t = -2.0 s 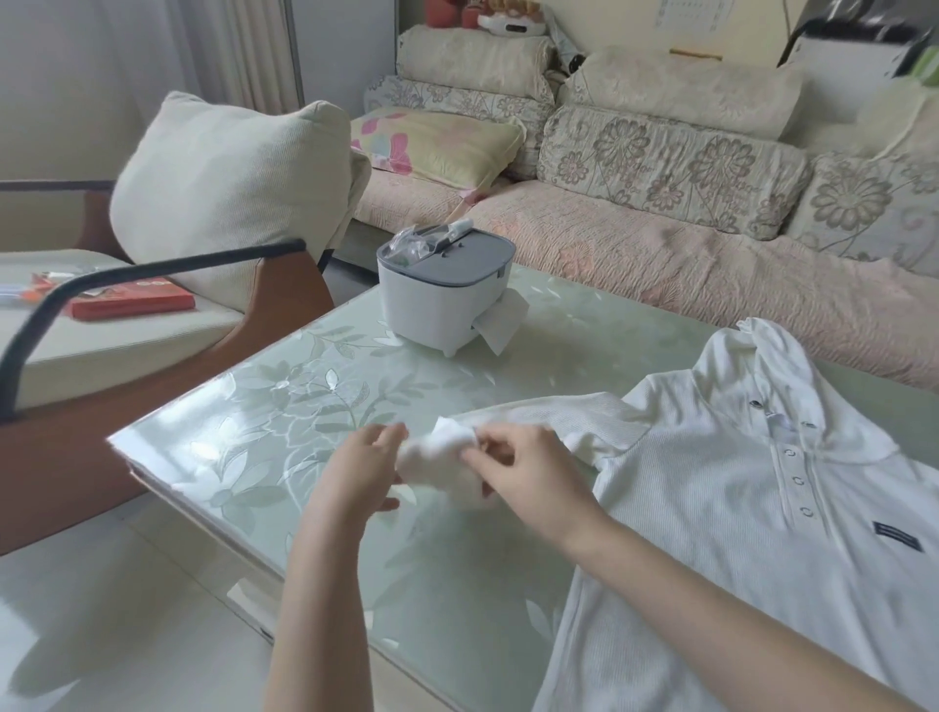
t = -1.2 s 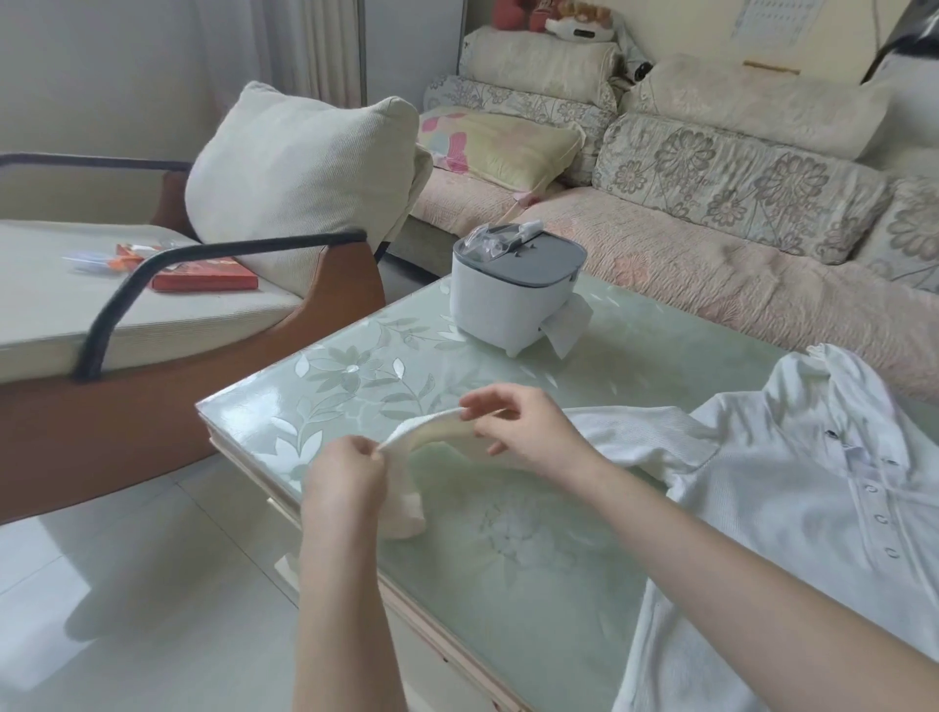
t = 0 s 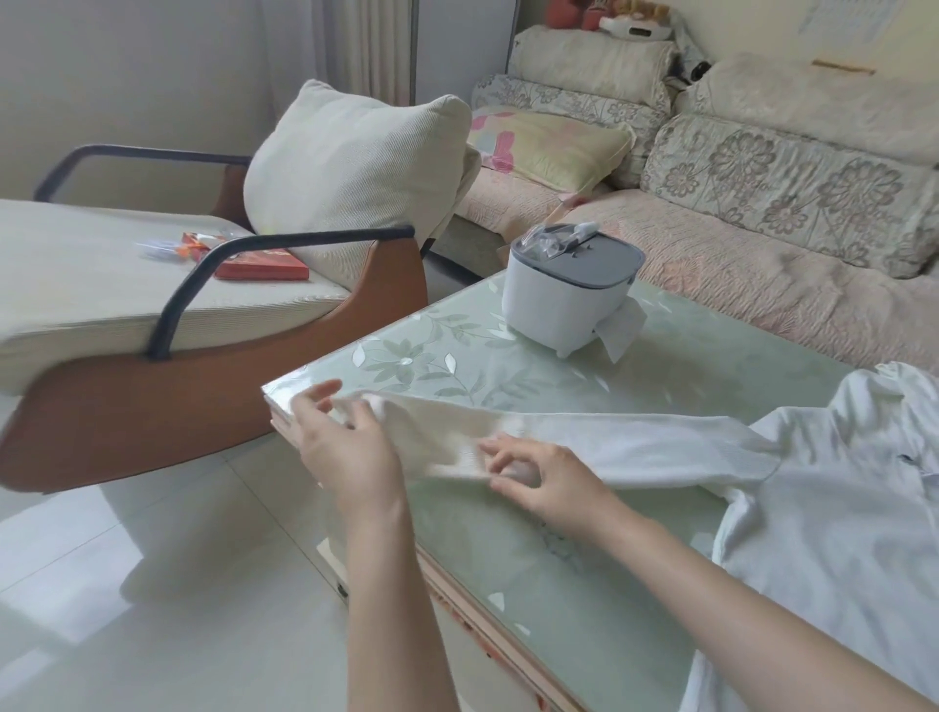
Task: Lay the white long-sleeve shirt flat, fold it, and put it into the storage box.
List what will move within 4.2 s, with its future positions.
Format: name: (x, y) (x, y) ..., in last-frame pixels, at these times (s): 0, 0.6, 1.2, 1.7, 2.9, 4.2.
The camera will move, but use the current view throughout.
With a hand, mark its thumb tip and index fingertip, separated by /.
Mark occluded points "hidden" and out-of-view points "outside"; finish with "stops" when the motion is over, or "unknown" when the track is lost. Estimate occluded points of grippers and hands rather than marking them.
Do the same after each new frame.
white long-sleeve hooded shirt: (858, 565) (906, 588) outside outside outside (843, 557)
left hand: (351, 399)/(329, 378) (480, 433)/(443, 405) (585, 403)/(580, 375) (731, 423)/(720, 431) (804, 482)/(785, 445) (874, 470)/(853, 427)
right hand: (491, 480)/(487, 478) (587, 426)/(579, 393) (737, 504)/(718, 478) (745, 515)/(717, 480) (857, 540)/(858, 497) (898, 396)/(912, 400)

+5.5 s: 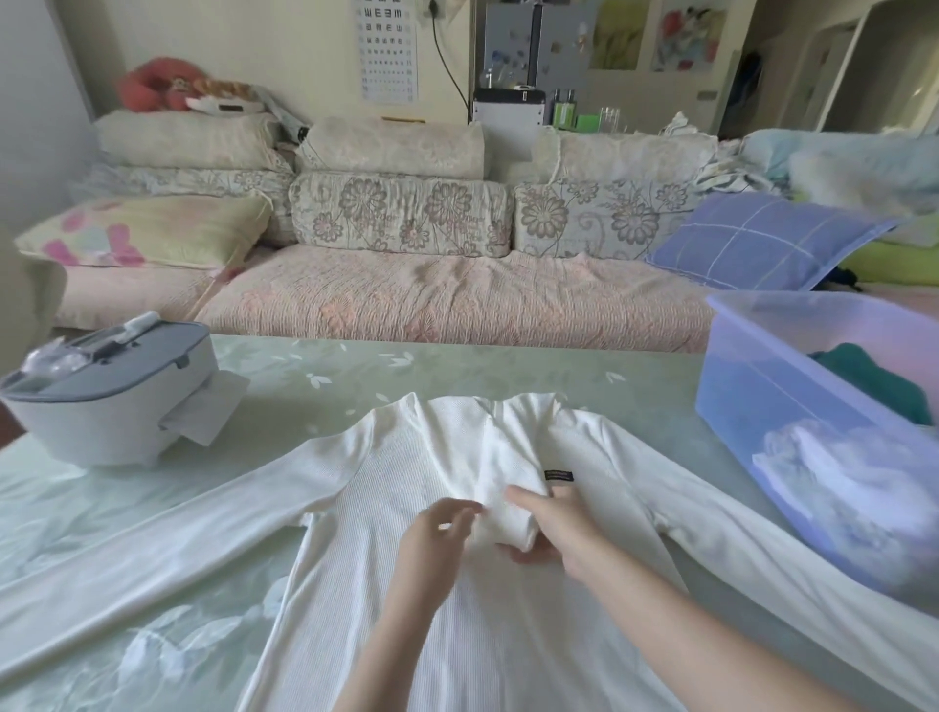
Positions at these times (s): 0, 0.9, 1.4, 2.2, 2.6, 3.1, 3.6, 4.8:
white long-sleeve hooded shirt: (484, 551) (492, 560) (494, 566) (487, 566) (488, 567) (487, 568) (474, 574) (492, 571)
left hand: (472, 510)/(488, 507) (440, 490)/(453, 481) (422, 482)/(422, 485) (423, 445)/(425, 445) (412, 461)/(420, 480) (433, 482)/(419, 466) (386, 516)/(383, 473) (402, 433)/(414, 455)
right hand: (494, 494)/(509, 508) (561, 497)/(560, 505) (571, 496)/(561, 478) (513, 500)/(533, 502) (517, 491)/(523, 504) (522, 445)/(523, 461) (476, 560)/(467, 493) (539, 495)/(521, 492)

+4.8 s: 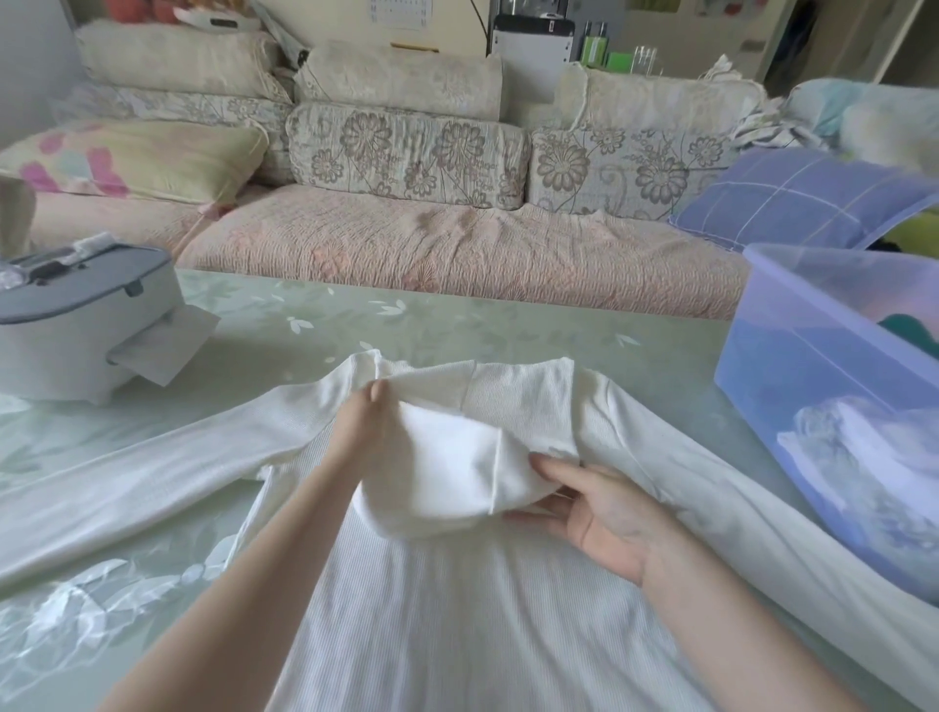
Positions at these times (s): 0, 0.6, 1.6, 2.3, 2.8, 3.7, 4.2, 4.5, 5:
white long-sleeve hooded shirt: (469, 543) (466, 546) (465, 543) (465, 532) (467, 544) (483, 573) (475, 578) (468, 572) (463, 568)
left hand: (380, 384)/(392, 410) (394, 399)/(390, 375) (471, 455)/(468, 419) (442, 389)/(423, 362) (467, 472)/(461, 424) (497, 519)/(489, 511) (487, 501)/(496, 486) (399, 517)/(377, 499) (397, 540)/(384, 500)
right hand: (529, 463)/(509, 459) (547, 488)/(523, 490) (478, 450)/(492, 414) (493, 414)/(514, 377) (486, 499)/(487, 426) (542, 547)/(560, 513) (551, 553)/(524, 527) (556, 487)/(552, 531) (557, 549)/(556, 542)

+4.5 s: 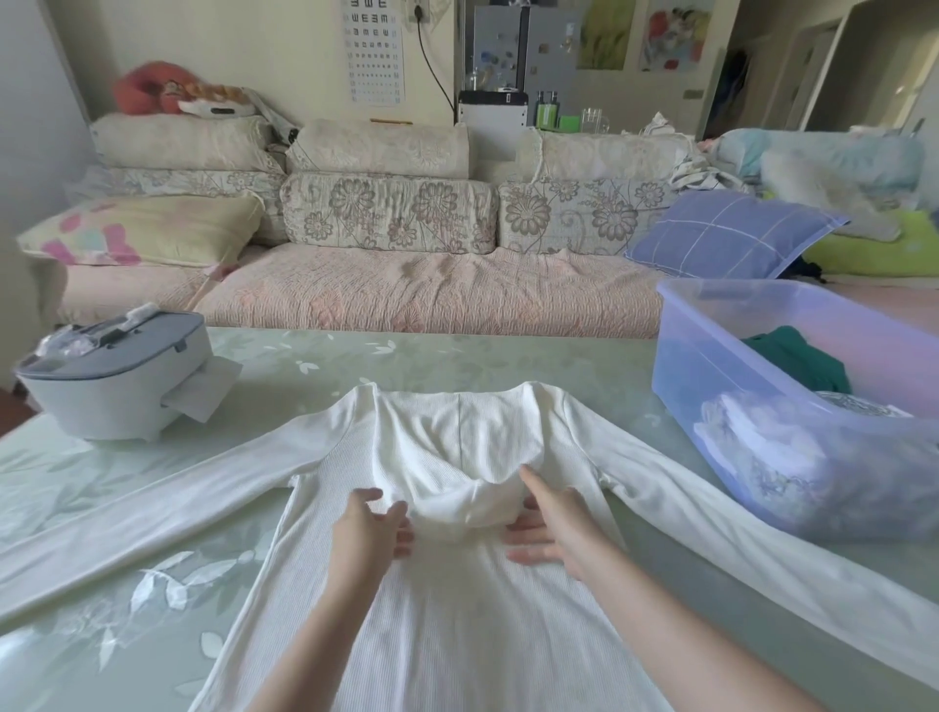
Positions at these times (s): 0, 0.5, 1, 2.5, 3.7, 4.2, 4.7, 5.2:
white long-sleeve hooded shirt: (455, 540) (451, 538) (451, 537) (444, 550) (458, 567) (456, 555) (468, 545) (451, 519)
left hand: (401, 504)/(383, 494) (400, 521)/(388, 494) (387, 526)/(377, 474) (764, 609)/(766, 558) (641, 526)/(643, 514) (565, 518)/(557, 508) (427, 425)/(431, 449) (321, 411)/(328, 430)
right hand: (516, 471)/(516, 505) (522, 519)/(519, 511) (499, 513)/(517, 500) (930, 611)/(905, 578) (693, 525)/(667, 506) (675, 515)/(692, 524) (627, 451)/(674, 449) (533, 390)/(551, 418)

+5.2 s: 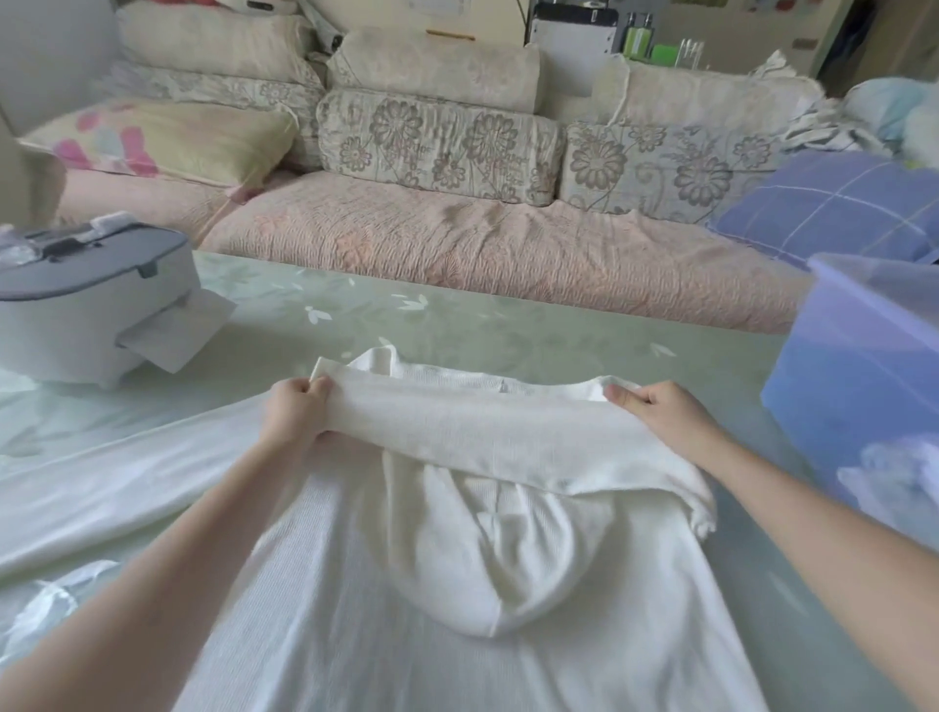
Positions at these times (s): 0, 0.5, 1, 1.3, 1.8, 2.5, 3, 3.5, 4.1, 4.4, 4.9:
white long-sleeve hooded shirt: (477, 551) (475, 552) (479, 557) (480, 559) (483, 558) (473, 564) (464, 554) (344, 566) (140, 632) (278, 581) (374, 547)
left hand: (322, 378)/(328, 404) (291, 381)/(294, 408) (309, 398)/(296, 378) (388, 429)/(391, 395) (395, 446)/(398, 409) (395, 502)/(431, 452) (77, 523)/(101, 485) outside outside outside (8, 468)/(26, 457)
right hand: (607, 387)/(630, 430) (634, 404)/(670, 443) (636, 424)/(644, 416) (593, 489)/(575, 427) (640, 516)/(601, 473) (471, 524)/(452, 471) (349, 478)/(360, 447) outside outside outside (50, 468)/(43, 465)

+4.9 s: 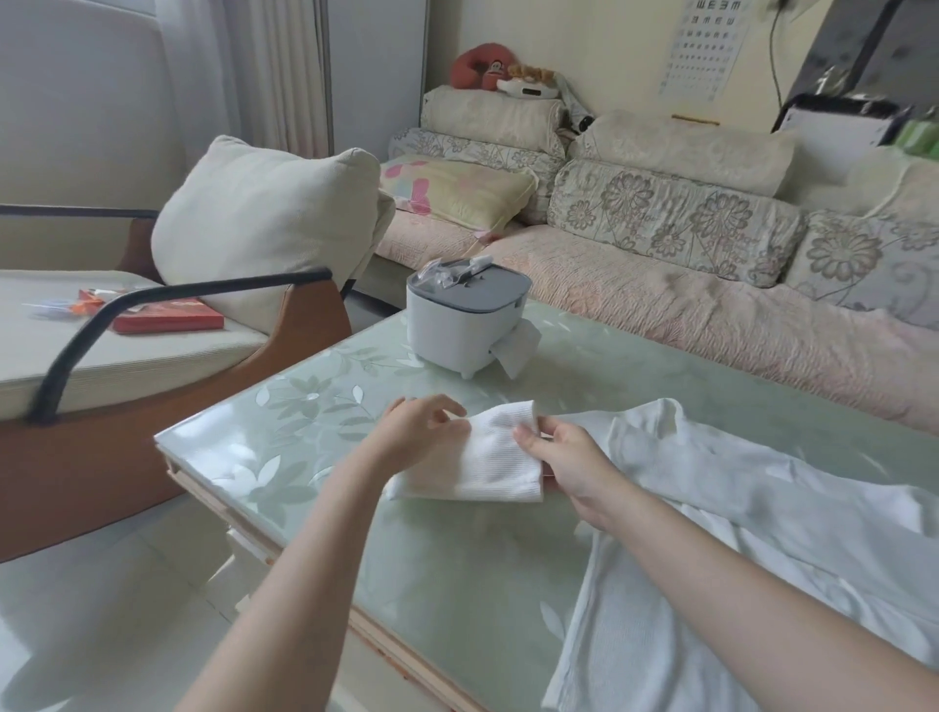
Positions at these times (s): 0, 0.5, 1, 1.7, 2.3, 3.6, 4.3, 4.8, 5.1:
white long-sleeve hooded shirt: (741, 565) (765, 562) (745, 585) (747, 602) (753, 600) (753, 572) (794, 593) (799, 610) (800, 605)
left hand: (465, 421)/(465, 416) (557, 404)/(533, 407) (675, 423)/(651, 420) (723, 449)/(695, 435) (675, 438)/(665, 407) (591, 480)/(597, 484) (623, 464)/(620, 458) (622, 431)/(606, 442) (624, 461)/(618, 458)
right hand: (512, 430)/(499, 426) (724, 440)/(706, 438) (899, 506)/(892, 517) outside outside (615, 386)/(613, 391) (681, 489)/(680, 454) (641, 474)/(640, 473) (641, 418)/(645, 449)

